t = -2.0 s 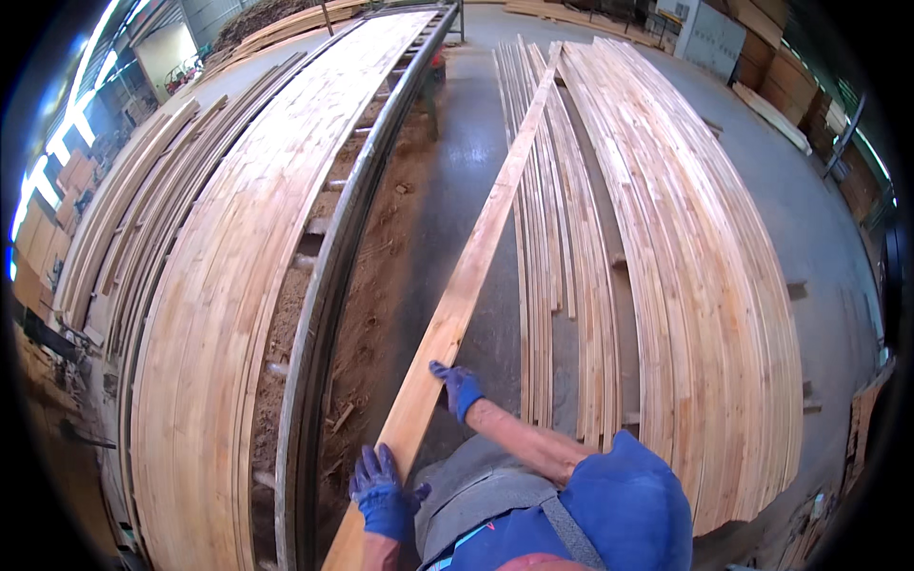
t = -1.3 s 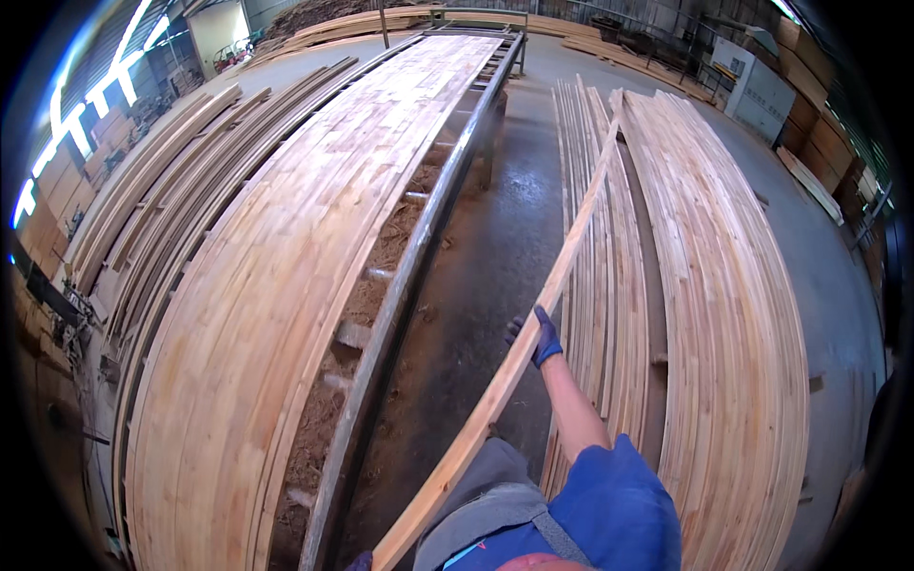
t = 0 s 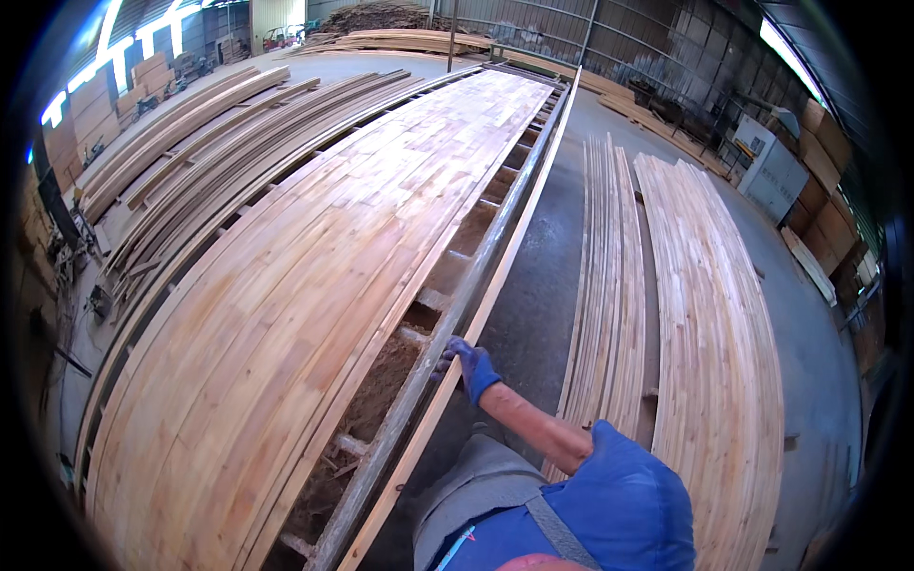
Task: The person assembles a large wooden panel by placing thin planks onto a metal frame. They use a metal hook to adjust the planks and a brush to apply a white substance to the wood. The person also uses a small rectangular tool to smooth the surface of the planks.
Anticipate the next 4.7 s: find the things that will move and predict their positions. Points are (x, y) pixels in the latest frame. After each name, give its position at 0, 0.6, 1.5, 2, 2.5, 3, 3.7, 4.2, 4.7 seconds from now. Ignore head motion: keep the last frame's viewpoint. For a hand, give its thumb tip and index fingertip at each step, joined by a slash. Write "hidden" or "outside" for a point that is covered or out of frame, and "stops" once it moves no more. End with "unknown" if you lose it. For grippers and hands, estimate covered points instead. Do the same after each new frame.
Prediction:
long thin wooden plank: (476, 328) (454, 368) (418, 342) (421, 357) (397, 400) (353, 454) (363, 436) (316, 457) (316, 457)
right hand: (449, 343)/(447, 347) (409, 411)/(410, 413) (376, 368)/(381, 371) (364, 404)/(366, 407) (384, 385)/(390, 392) (370, 456)/(343, 442) (374, 453)/(356, 443) outside outside

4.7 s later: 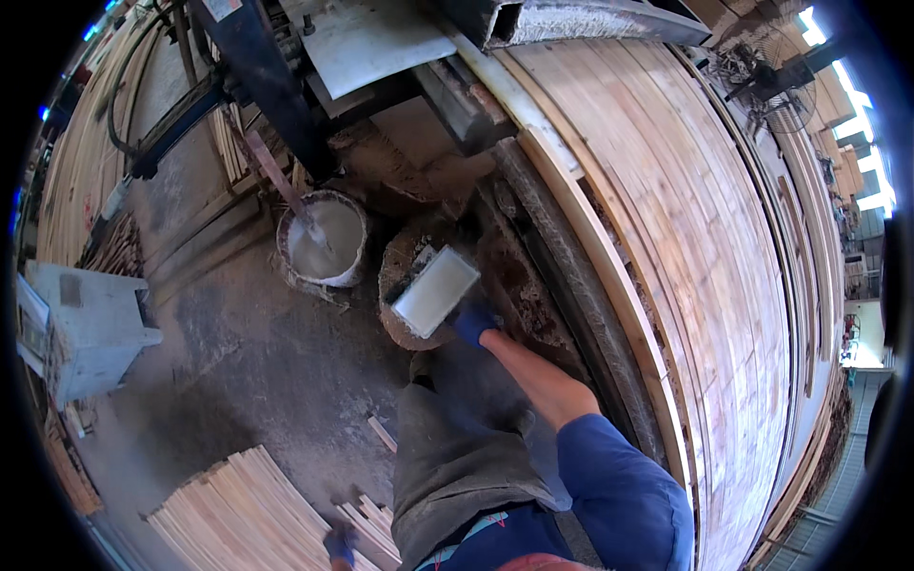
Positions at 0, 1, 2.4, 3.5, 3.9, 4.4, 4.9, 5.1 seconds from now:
blue rectangular glue applicator: (436, 291) (709, 316) (721, 527) outside outside outside outside outside
left hand: (356, 527)/(350, 524) (421, 488)/(425, 489) (466, 531)/(468, 529) outside outside outside outside outside
right hand: (449, 315)/(455, 309) (687, 321)/(680, 330) (704, 518)/(703, 510) outside outside outside outside outside

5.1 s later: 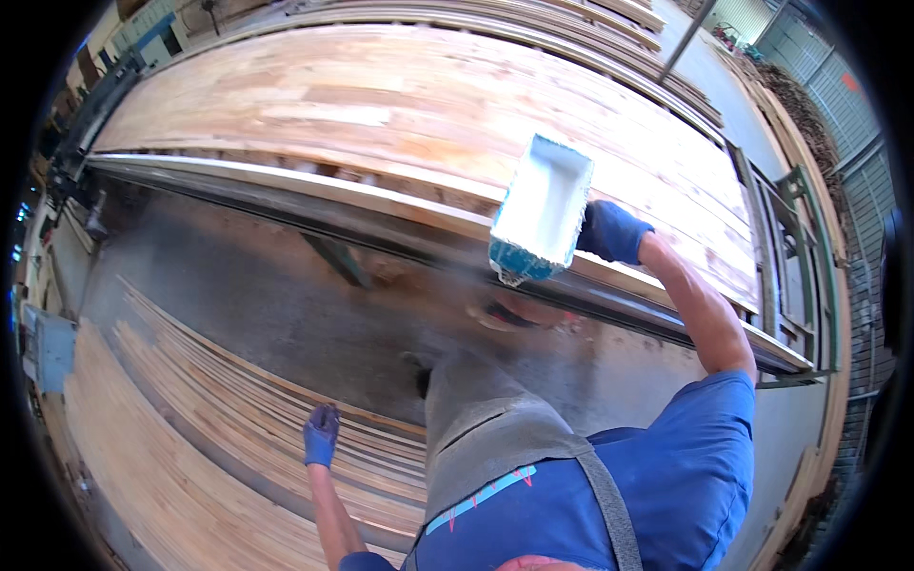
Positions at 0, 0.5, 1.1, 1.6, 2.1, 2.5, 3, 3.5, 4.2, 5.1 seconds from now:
long thin wooden plank: (236, 170) (236, 170) (673, 291) (684, 297) (675, 294) (767, 332) (784, 334) (776, 326) (770, 328) (765, 325)
blue rectangular glue applicator: (541, 210) (700, 284) (782, 346) (805, 373) (819, 389) (800, 360) (813, 378) (813, 379) (801, 366) (815, 375)
left hand: (333, 412)/(334, 412) (548, 403)/(541, 383) (691, 316)/(695, 306) (679, 310)/(686, 302) (669, 305)/(673, 299) (749, 345)/(755, 332) (757, 349)/(760, 344) (748, 343)/(752, 339) (746, 340)/(749, 337) (759, 346)/(759, 343)
right hand: (567, 237)/(579, 242) (714, 309)/(715, 307) (786, 365)/(787, 361) (807, 388)/(808, 386) (817, 403)/(816, 408) (804, 377)/(804, 374) (816, 393)/(816, 391) (817, 393)/(819, 391) (807, 379)/(807, 375) (819, 383)/(817, 381)

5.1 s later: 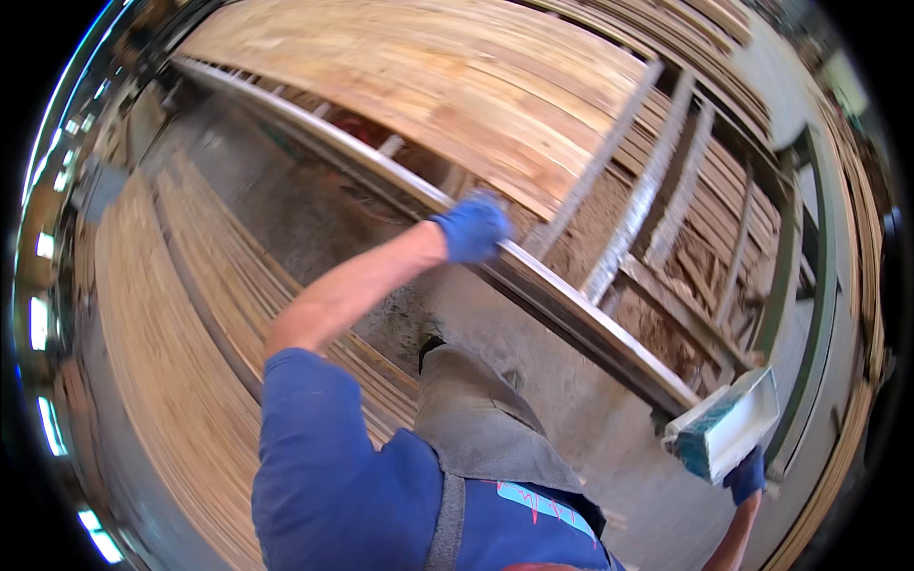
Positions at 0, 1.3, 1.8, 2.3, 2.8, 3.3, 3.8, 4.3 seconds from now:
long thin wooden plank: (300, 117) (285, 75) stops
blue rectangular glue applicator: (725, 425) (242, 68) (209, 59) (188, 57) (177, 55) (172, 53) (165, 56) (164, 53)
left hand: (490, 237)/(493, 231) (226, 323)/(229, 330) (168, 207)/(171, 207) (180, 210)/(186, 208) (147, 142)/(150, 141) (160, 157)/(162, 154) (143, 139)/(145, 137) (156, 130)/(159, 129)
right hand: (726, 448)/(726, 441) (244, 75)/(253, 76) (208, 65)/(215, 66) (188, 61)/(193, 61) (177, 58)/(181, 58) (171, 56)/(175, 56) (165, 58)/(167, 59) (164, 55)/(166, 56)

